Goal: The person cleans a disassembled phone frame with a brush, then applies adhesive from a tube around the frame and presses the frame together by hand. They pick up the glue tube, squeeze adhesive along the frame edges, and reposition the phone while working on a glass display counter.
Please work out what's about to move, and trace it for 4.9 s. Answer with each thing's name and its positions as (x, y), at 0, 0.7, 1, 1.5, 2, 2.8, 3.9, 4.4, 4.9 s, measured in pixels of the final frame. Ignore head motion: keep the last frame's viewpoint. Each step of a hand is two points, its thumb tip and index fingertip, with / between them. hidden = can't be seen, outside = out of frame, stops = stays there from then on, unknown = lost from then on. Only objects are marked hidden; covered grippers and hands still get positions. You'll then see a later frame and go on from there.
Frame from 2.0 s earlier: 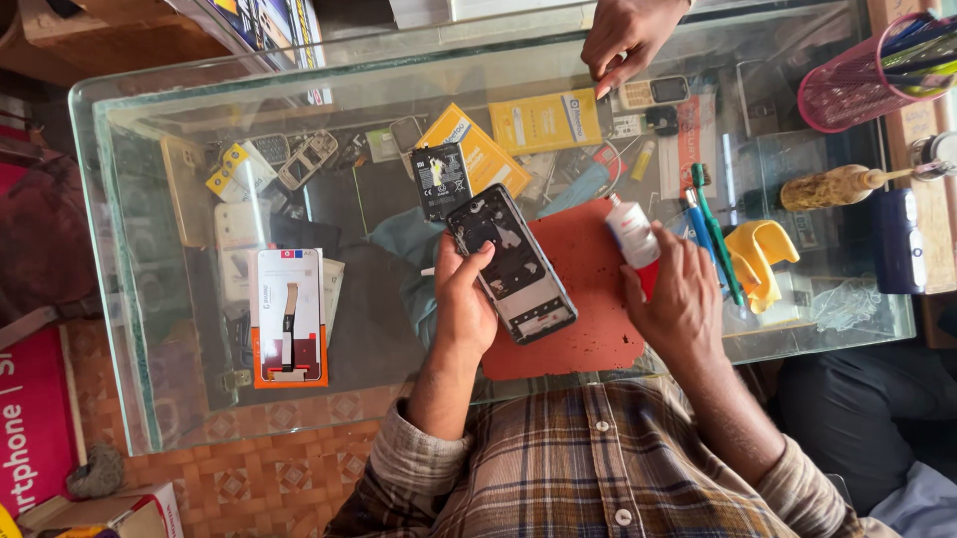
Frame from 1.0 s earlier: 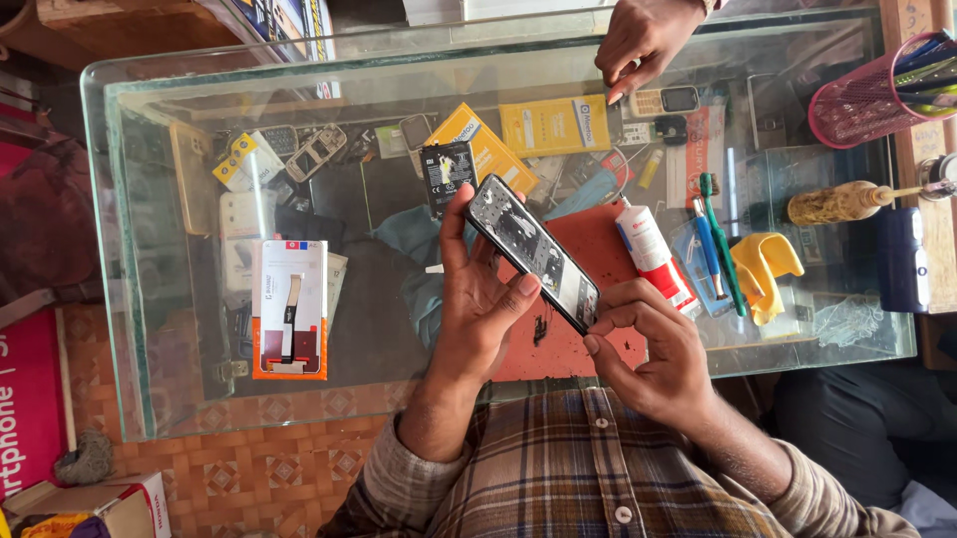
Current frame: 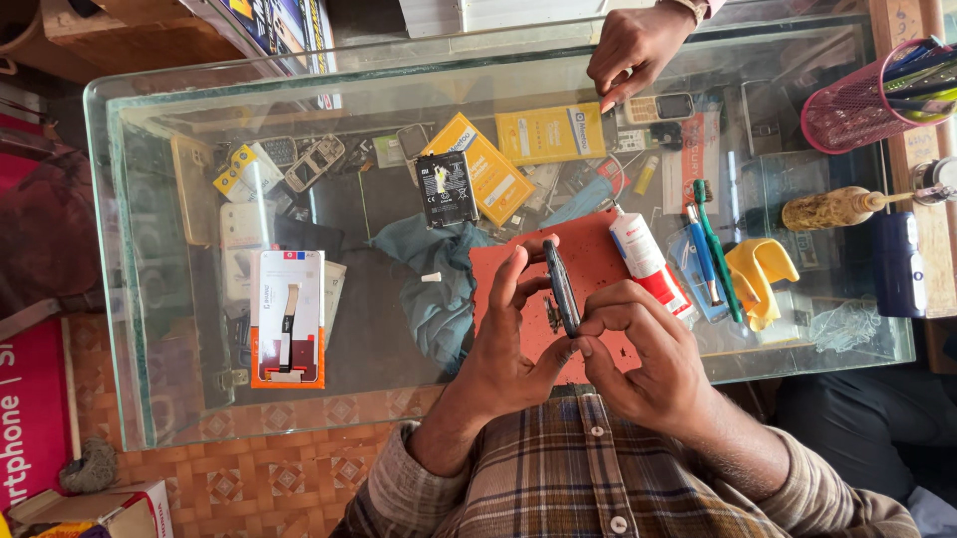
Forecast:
black disassembled phone frame: (561, 287) (548, 276) (535, 277) (530, 284) (538, 301) (545, 255) (558, 253) stops
red and white glue tube: (649, 266) (649, 266) (649, 266) (649, 266) (649, 266) (660, 263) (673, 355) (647, 372) (621, 379)
left hand: (583, 341)/(519, 249) (578, 337)/(515, 233) (565, 333)/(505, 234) (553, 319)/(545, 295) (532, 323)/(532, 304) (521, 320)/(525, 299) (574, 299)/(559, 291) (571, 289)/(556, 289) (567, 285)/(554, 290)
right hand: (584, 339)/(591, 324) (578, 327)/(582, 316) (566, 323)/(569, 310) (566, 328)/(566, 313) (560, 331)/(561, 319) (650, 289)/(687, 251) (685, 382)/(683, 342) (660, 393)/(664, 363) (637, 403)/(633, 366)

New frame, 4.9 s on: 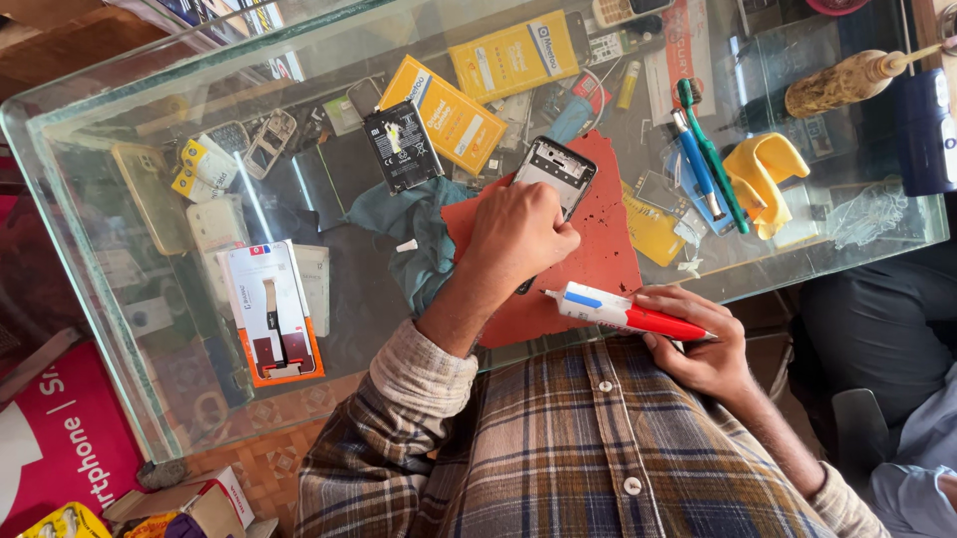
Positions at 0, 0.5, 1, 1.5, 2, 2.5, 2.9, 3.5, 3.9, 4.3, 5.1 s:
right hand: (650, 334)/(640, 298) (636, 335)/(636, 297) (633, 332)/(635, 297) stops

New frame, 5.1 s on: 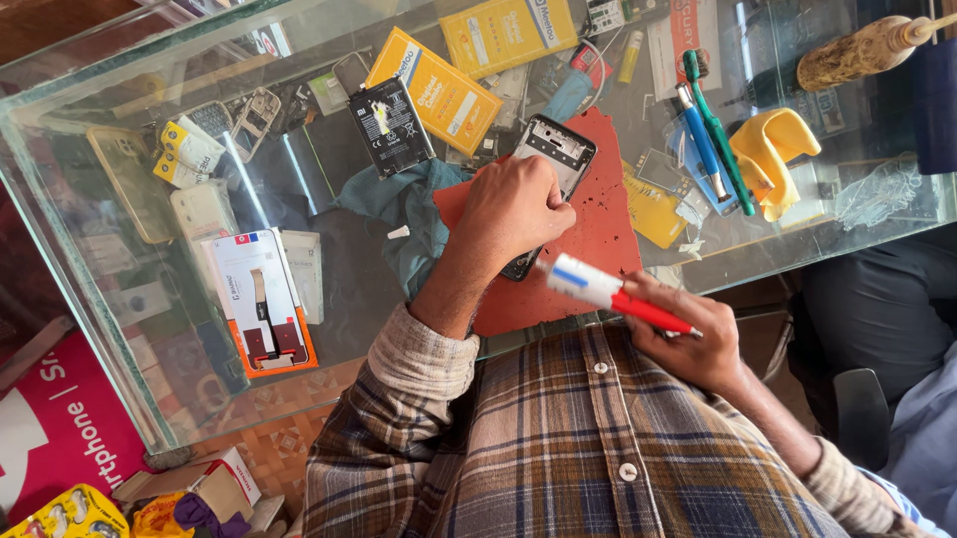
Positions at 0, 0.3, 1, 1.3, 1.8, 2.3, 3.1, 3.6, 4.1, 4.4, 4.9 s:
black disassembled phone frame: (547, 172) (539, 171) (529, 177) (530, 179) (531, 182) (532, 187) (532, 189) (532, 188) (532, 188) (537, 175) (524, 193)
red and white glue tube: (616, 294) (639, 295) (628, 287) (626, 280) (618, 286) (617, 283) (618, 279) (618, 276) (623, 272) stops
left hand: (556, 209)/(543, 221) (559, 209)/(544, 210) (561, 204)/(545, 202) (558, 197)/(547, 194) (555, 200)/(547, 199) (556, 199)/(548, 200) (556, 200)/(545, 200) (555, 199)/(547, 200) (562, 199)/(549, 197) (550, 201)/(530, 201) (547, 235)/(537, 238)
right hand: (632, 314)/(633, 284) (651, 311)/(658, 280) (640, 305)/(643, 274) (633, 304)/(640, 268) (627, 310)/(633, 271) (623, 307)/(628, 270) (624, 301)/(632, 268) (625, 300)/(634, 269) (629, 294)/(639, 260) stops

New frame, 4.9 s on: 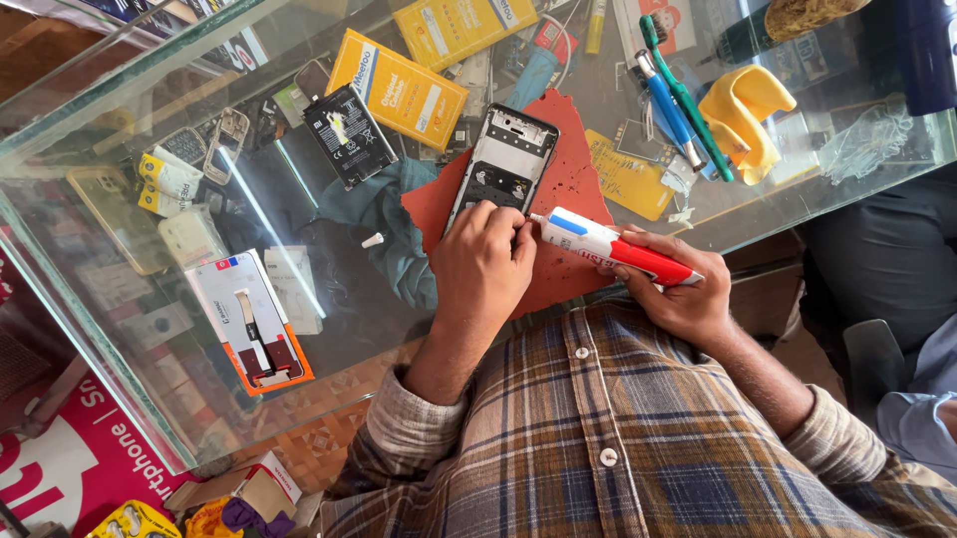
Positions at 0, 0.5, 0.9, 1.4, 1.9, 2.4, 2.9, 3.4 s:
red and white glue tube: (615, 248) (616, 246) (619, 240) (622, 235) (622, 232) (629, 219) (630, 218) (633, 212)
right hand: (622, 268)/(630, 233) (621, 266)/(632, 231) (621, 261)/(632, 227) (624, 252)/(633, 220) (624, 250)/(631, 219) (630, 239)/(636, 208) (632, 237)/(639, 205) (633, 229)/(642, 197)

